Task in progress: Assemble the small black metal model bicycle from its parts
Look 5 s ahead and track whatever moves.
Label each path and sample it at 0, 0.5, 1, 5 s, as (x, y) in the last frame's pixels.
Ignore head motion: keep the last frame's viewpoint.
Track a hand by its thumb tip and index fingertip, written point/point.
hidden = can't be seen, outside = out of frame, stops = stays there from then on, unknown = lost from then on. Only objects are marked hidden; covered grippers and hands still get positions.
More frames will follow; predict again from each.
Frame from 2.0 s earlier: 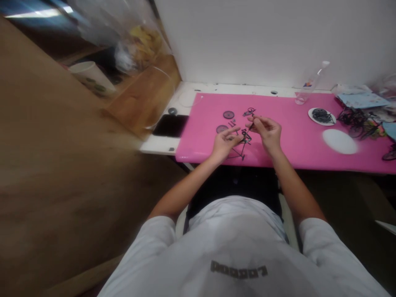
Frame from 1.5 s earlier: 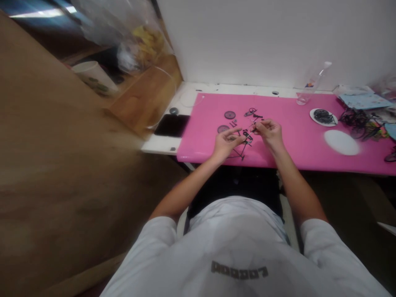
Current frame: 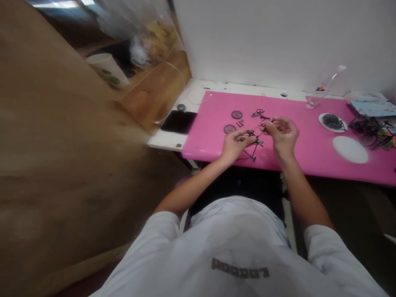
black model bicycle frame: (249, 147) (252, 148) (251, 149) (240, 146)
left hand: (258, 138)/(253, 130) (261, 141)/(256, 133) (261, 143)/(256, 134) (245, 138)/(243, 134)
right hand: (265, 122)/(270, 119) (269, 122)/(269, 115) (266, 124)/(269, 121) (271, 125)/(259, 143)

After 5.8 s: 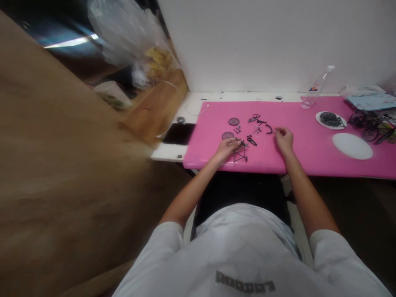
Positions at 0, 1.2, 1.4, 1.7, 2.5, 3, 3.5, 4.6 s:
black model bicycle frame: (240, 152) (240, 147) (240, 149) (240, 149) (240, 150) (239, 150) (237, 146) (228, 139)

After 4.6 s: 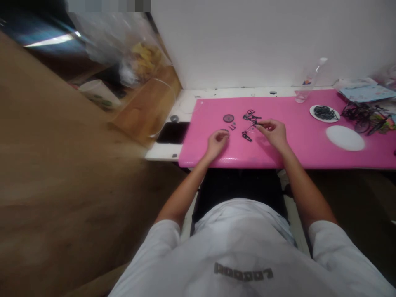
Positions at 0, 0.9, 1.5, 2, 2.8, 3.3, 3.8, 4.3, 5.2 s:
black model bicycle frame: (223, 136) (231, 133) (228, 131) (222, 125) (206, 128) (208, 130) stops
left hand: (229, 136)/(228, 134) (237, 136)/(235, 135) (231, 132)/(228, 132) (223, 131)/(223, 129) (201, 127)/(203, 131) (205, 131)/(205, 127) (207, 131)/(207, 127) (205, 131)/(207, 130) (230, 132)/(232, 131)
right hand: (255, 126)/(257, 123) (236, 142)/(231, 134) (243, 136)/(241, 136) (246, 139)/(242, 139) (249, 134)/(247, 127) (247, 121)/(247, 111) (247, 113)/(245, 113) (256, 120)/(255, 122) (267, 117)/(266, 118)

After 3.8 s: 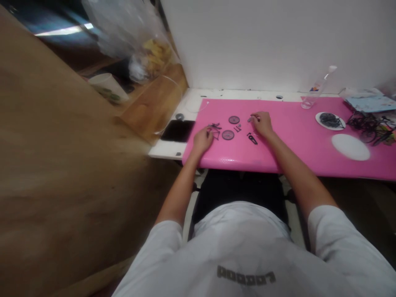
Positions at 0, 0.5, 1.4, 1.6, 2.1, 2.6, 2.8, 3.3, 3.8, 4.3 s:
left hand: (211, 132)/(212, 128) (210, 132)/(212, 131) (235, 134)/(237, 133) (246, 130)/(248, 128) (257, 133)/(258, 126) (255, 133)/(252, 117) (251, 127)/(248, 116) (246, 128)/(249, 122) (251, 132)/(255, 128) (242, 125)/(247, 121)
right hand: (253, 116)/(250, 116) (261, 124)/(260, 126) (273, 121)/(271, 122) (273, 121)/(271, 122) (272, 121)/(270, 123) (271, 121)/(270, 123) (270, 121)/(270, 124) (269, 125)/(271, 125) (269, 124)/(271, 125) (271, 123)/(272, 123)

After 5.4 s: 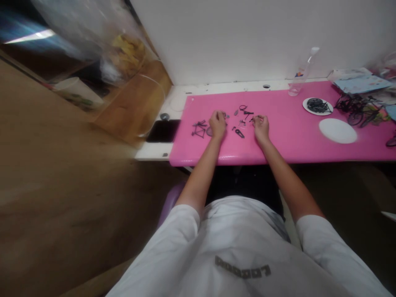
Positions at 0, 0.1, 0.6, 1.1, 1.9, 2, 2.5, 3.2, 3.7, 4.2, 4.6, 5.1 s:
left hand: (220, 110)/(226, 114) (225, 113)/(229, 116) (242, 129)/(244, 125) (238, 126)/(241, 120) (227, 137)/(226, 131) (226, 138)/(225, 133) (225, 140)/(224, 138) stops

